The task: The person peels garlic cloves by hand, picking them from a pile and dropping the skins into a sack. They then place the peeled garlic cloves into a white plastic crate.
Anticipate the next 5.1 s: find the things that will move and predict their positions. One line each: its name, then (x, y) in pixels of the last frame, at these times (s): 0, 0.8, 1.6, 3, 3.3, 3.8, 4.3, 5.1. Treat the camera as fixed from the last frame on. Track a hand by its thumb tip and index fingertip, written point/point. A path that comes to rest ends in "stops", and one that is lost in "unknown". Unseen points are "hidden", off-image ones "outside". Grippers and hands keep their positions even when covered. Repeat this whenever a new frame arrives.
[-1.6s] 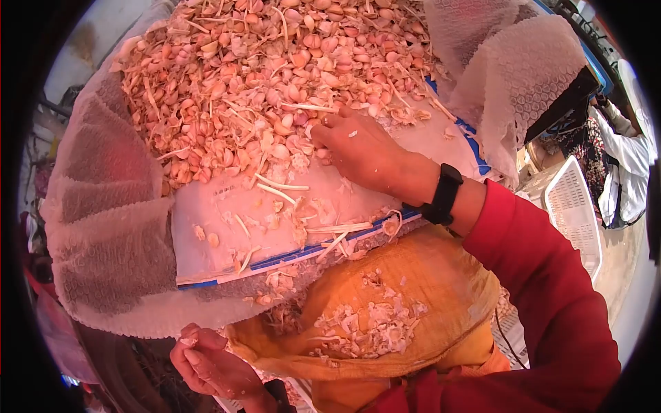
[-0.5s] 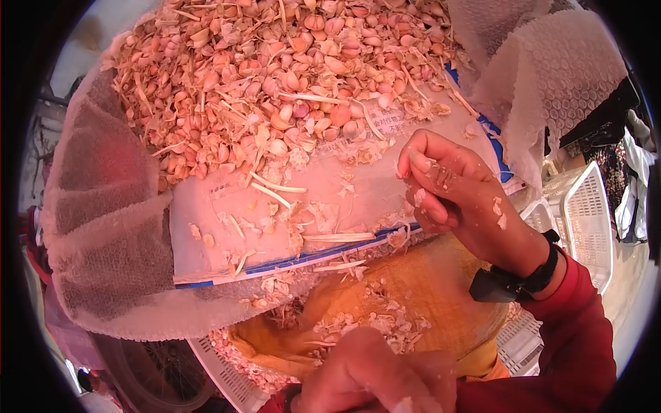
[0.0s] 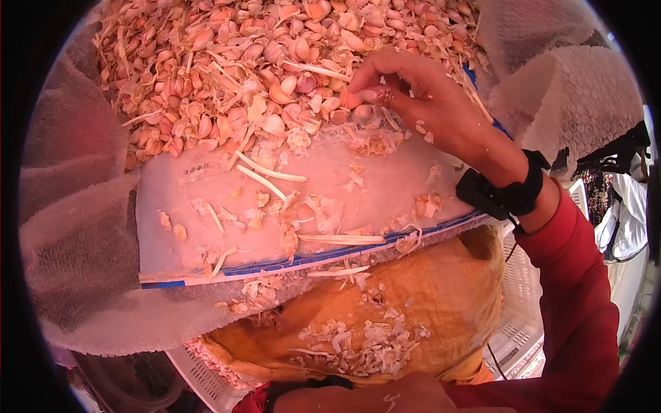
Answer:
small pale garlic clove: hidden (320, 276) hidden (351, 278) (358, 311) hidden hidden hidden
large orange-pink garlic clove: (351, 99) outside (498, 362) (348, 300) (358, 341) outside hidden hidden
papery garlic clove: hidden (380, 121) (380, 121) (395, 133) (423, 256) hidden outside outside
left hand: outside (297, 265)/(318, 260) (389, 277)/(433, 278) (324, 250)/(350, 261) (321, 276)/(357, 277) unknown
right hand: (376, 92)/(366, 92) outside (486, 360)/(465, 338) (401, 150)/(386, 135) (443, 287)/(403, 260) unknown

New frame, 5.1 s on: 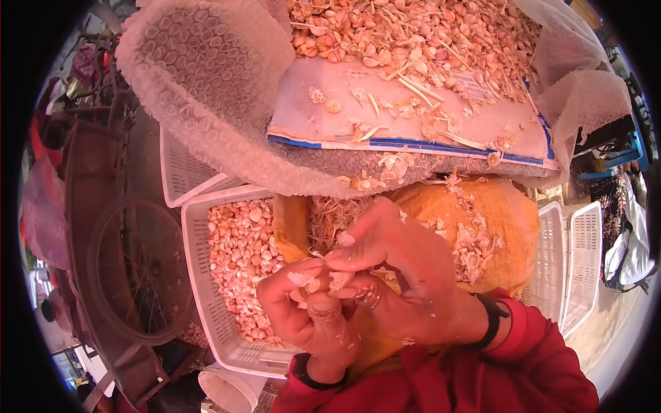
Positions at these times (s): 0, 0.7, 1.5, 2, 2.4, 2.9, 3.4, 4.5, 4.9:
pale garlic clove: hidden (472, 72) (568, 112) (515, 152) (475, 146) (486, 150) (506, 144) (482, 116) (476, 117)
left hand: (316, 309)/(291, 263) (232, 242)/(230, 237) (487, 166)/(475, 164) (473, 134)/(492, 145) (439, 132)/(450, 155) (453, 130)/(464, 158) (477, 127)/(489, 157) (457, 111)/(470, 122) (451, 112)/(463, 119)
right hand: (334, 283)/(336, 263) (472, 79)/(473, 78) (579, 113)/(565, 104) (530, 142)/(532, 112) (467, 90)/(461, 75) (515, 96)/(498, 91) (620, 179)/(615, 170) (496, 95)/(494, 82) (478, 86)/(472, 79)

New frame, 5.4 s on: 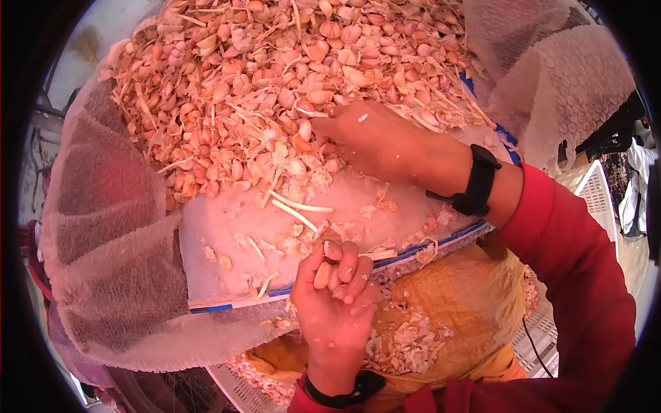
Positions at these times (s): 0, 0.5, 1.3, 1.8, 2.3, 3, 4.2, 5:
pale garlic clove: (335, 279) (334, 295) hidden hidden hidden hidden hidden hidden
slim garlic clove: (322, 275) (323, 291) (341, 286) (303, 289) (295, 281) (307, 297) (314, 287) (292, 299)
orange garlic clove: hidden hidden hidden hidden (305, 292) (320, 306) (326, 306) (295, 316)
pink garlic clove: hidden hidden hidden hidden hidden (350, 185) hidden (309, 304)
pink garlic clove with tip: hidden hidden hidden hidden hidden hidden (309, 154) (343, 187)
left hand: (319, 247)/(331, 259) (322, 263)/(331, 272) (327, 252)/(354, 251) (298, 259)/(311, 275) (289, 257)/(303, 273) (301, 268)/(314, 287) (299, 261)/(331, 252) (288, 272)/(297, 282)
right hand: (344, 143)/(335, 136) (350, 161)/(334, 153) (393, 286)/(358, 278) (347, 163)/(334, 160) (316, 164)/(301, 164) (365, 180)/(342, 172) (361, 338)/(334, 313) (343, 203)/(337, 178)

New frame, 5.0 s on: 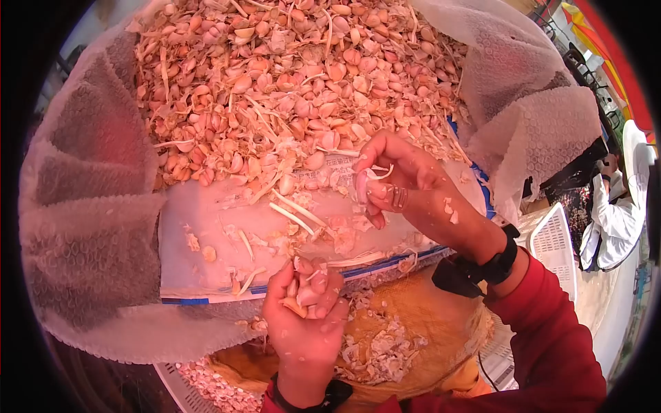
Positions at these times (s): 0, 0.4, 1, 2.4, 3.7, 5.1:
slim garlic clove: (291, 289) (336, 309) (318, 299) hidden hidden hidden
orange garlic clove: (293, 307) (337, 330) (319, 327) (278, 319) (270, 317) hidden
pink garlic clove: (309, 295) (355, 317) (341, 309) (294, 312) hidden hidden
pink garlic clove with tip: (365, 186) (405, 232) (532, 410) (281, 294) (262, 295) outside
pale pink garlic clove: (315, 161) (315, 161) (315, 161) (323, 184) (277, 289) outside
left hand: (289, 264)/(301, 272) (330, 276)/(352, 292) (311, 273)/(341, 278) (267, 269)/(281, 284) (251, 265)/(269, 272) (219, 387)/outside
right hand: (371, 195)/(361, 177) (527, 402)/(489, 390) (542, 358)/(507, 374) (336, 202)/(326, 183) (366, 162)/(346, 153) unknown

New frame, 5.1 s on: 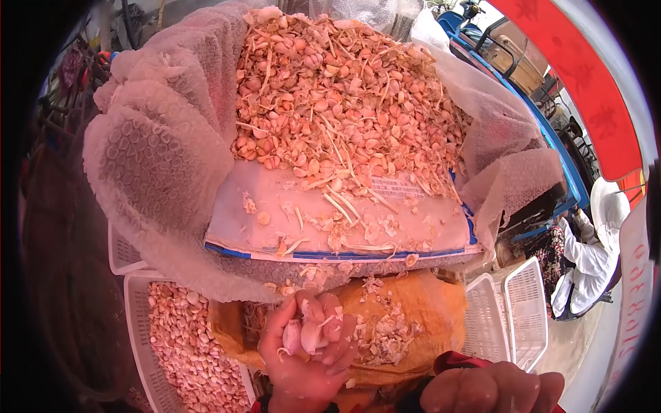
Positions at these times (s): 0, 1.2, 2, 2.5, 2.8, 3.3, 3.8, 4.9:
loose-skinned garlic clove: hidden (354, 186) (409, 246) (404, 266) (432, 285) hidden hidden hidden
thin garlic stem: hidden hidden hidden (426, 212) (414, 236) (399, 271) (393, 280) (393, 280)
garlic stalk with clove: hidden hidden (390, 217) (390, 217) (390, 217) (390, 217) (385, 214) (402, 314)
left hand: (287, 296)/(308, 319) (166, 341)/(155, 325) (387, 246)/(385, 241) (393, 248)/(401, 252) (424, 271)/(425, 285) (416, 280)/(424, 298) (401, 273)/(411, 291) (415, 283)/(392, 265)
right hand: outside (349, 197)/(343, 191) (415, 247)/(415, 228) (440, 244)/(437, 241) (432, 248)/(432, 251) (414, 245)/(413, 244) (368, 199)/(368, 197) (429, 264)/(415, 260)

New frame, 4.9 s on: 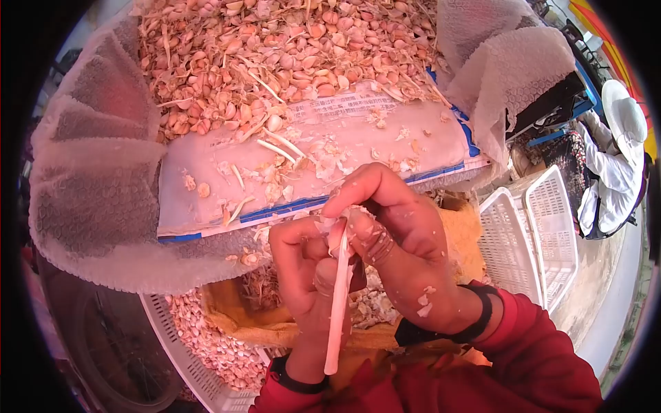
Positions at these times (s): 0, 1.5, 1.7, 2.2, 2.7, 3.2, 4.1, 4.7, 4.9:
garlic stalk with clove: (338, 294) (309, 279) (309, 279) hidden hidden hidden hidden hidden hidden
large white garlic clove: (275, 123) (275, 123) (286, 120) (302, 143) (332, 186) hidden hidden (346, 213) (321, 221)
left hand: (323, 261)/(315, 221) (179, 323)/(178, 320) (183, 315)/(181, 310) (182, 316)/(182, 304) (256, 323)/(252, 303) (287, 312)/(278, 288) (323, 241)/(326, 223) (269, 229)/(286, 190) (251, 234)/(261, 206)
right hand: (351, 221)/(335, 214) (290, 191)/(306, 192) (281, 129)/(279, 124) (288, 128)/(273, 113) (353, 132)/(312, 179) (535, 406)/outside (539, 365)/(474, 377) (322, 214)/(324, 210) (289, 215)/(292, 207)

